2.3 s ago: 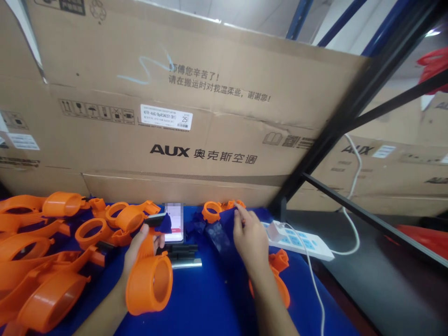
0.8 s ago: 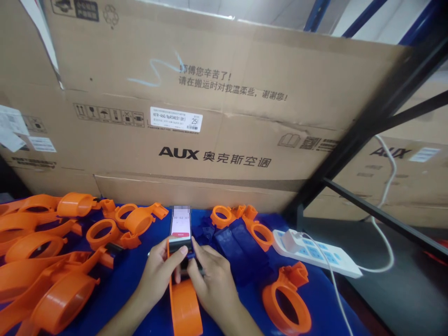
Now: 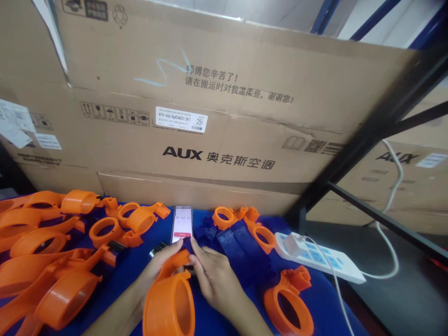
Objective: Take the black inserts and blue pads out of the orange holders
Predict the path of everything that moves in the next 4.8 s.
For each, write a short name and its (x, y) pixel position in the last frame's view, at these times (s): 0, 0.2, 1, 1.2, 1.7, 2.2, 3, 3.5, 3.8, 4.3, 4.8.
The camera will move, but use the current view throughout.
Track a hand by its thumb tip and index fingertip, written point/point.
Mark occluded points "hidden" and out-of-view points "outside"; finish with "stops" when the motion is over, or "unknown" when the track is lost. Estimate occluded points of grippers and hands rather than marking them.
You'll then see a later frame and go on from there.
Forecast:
orange tape holder: (169, 299) (169, 299) (167, 301) (169, 283) (177, 302) (150, 279) (158, 286) (177, 312) (160, 293) (147, 282) (150, 283)
small blue pad: (189, 248) (189, 248) (216, 235) (211, 234) (207, 228) hidden hidden hidden hidden hidden hidden
black insert: (178, 243) (178, 243) (179, 241) (170, 233) (181, 245) (213, 232) (197, 261) (194, 260) stops
metal blade: hidden hidden hidden hidden (180, 239) hidden hidden (189, 251) (205, 235) (190, 285) (189, 282)
left hand: (183, 236)/(185, 253) (183, 237)/(185, 252) (178, 233)/(180, 249) (172, 226)/(173, 242) (186, 239)/(187, 244) (152, 220)/(161, 222) (159, 220)/(171, 234) (190, 248)/(193, 256) (170, 231)/(175, 241) (154, 218)/(163, 228) (158, 218)/(169, 235)
right hand: (193, 259)/(186, 234) (193, 259)/(186, 235) (216, 234)/(216, 250) (209, 236)/(211, 250) (199, 247)/(195, 233) (212, 236)/(210, 228) (196, 266)/(193, 262) (194, 250)/(194, 255) (213, 237)/(214, 243) (202, 289)/(201, 289) (201, 284)/(204, 282)

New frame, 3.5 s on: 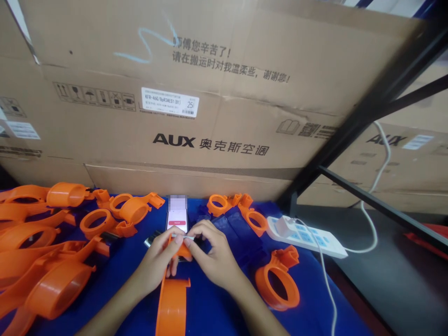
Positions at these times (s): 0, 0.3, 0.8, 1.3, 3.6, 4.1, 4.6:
orange tape holder: (171, 294) (154, 279) (139, 269) (143, 270) (97, 297) (97, 297) (120, 290)
orange tape holder: (64, 280) (64, 280) (64, 280) (64, 280) hidden (102, 292) (193, 261)
metal blade: (183, 237) (199, 222) (186, 268) (185, 266) (153, 269) stops
large blue pad: hidden hidden hidden hidden hidden (140, 256) (223, 228)
black insert: (110, 237) (110, 237) (110, 237) (110, 237) hidden (156, 226) (229, 220)
metal blade: hidden hidden hidden hidden hidden (161, 220) (232, 218)
left hand: (184, 234)/(187, 242) (164, 219)/(169, 228) (147, 207)/(156, 216) (150, 207)/(162, 223) unknown
right hand: (188, 237)/(188, 241) (206, 222)/(208, 229) (197, 272)/(196, 272) (196, 267)/(198, 265) (151, 308)/(150, 297) (155, 317)/(171, 232) (203, 232)/(195, 229)

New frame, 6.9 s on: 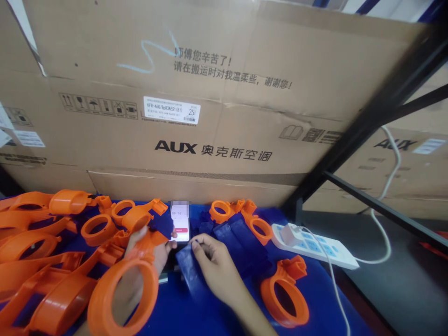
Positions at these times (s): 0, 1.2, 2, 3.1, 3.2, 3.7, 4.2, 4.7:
orange tape holder: (130, 285) (179, 295) (176, 299) (166, 300) (174, 302) (156, 302) (166, 299) (172, 304)
large blue pad: (190, 269) (235, 242) stops
small blue pad: (164, 225) (187, 249) (187, 249) (185, 245) (189, 250) (211, 232) (208, 230) hidden
black insert: hidden (180, 240) (179, 242) (174, 238) (177, 243) (171, 239) (174, 241) (182, 246)
left hand: (151, 221)/(162, 224) (183, 241)/(182, 247) (182, 238)/(185, 242) (179, 237)/(185, 235) (184, 240)/(188, 235) (175, 234)/(180, 243) (180, 237)/(181, 239) (188, 245)/(188, 242)
right hand: (194, 239)/(191, 248) (192, 253)/(191, 226) (191, 254)/(188, 227) (192, 257)/(186, 232) (191, 255)/(187, 230) (215, 232)/(203, 235) (216, 234)/(211, 231) (196, 252)/(189, 234)

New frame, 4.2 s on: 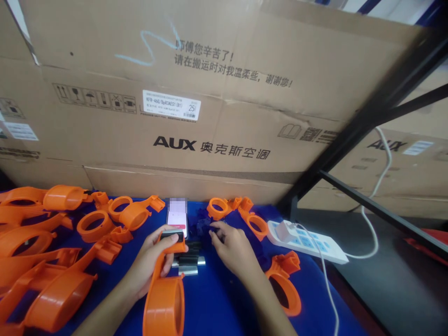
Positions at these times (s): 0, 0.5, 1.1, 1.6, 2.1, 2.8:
orange tape holder: (164, 294) (170, 298) (131, 274) (136, 272) (167, 301) (143, 280)
black insert: (172, 237) (180, 242) (197, 235) (178, 251) stops
metal blade: (172, 233) (179, 237) hidden hidden (179, 241) (185, 272)
left hand: (178, 233)/(179, 236) (186, 241)/(186, 238) (140, 213)/(146, 211) (142, 212)/(150, 211) (182, 239)/(183, 237) (148, 214)/(155, 215)
right hand: (213, 231)/(209, 227) (194, 248)/(187, 231) (202, 238)/(197, 233) (178, 254)/(171, 249) (187, 241)/(187, 245) (196, 272)/(192, 275)

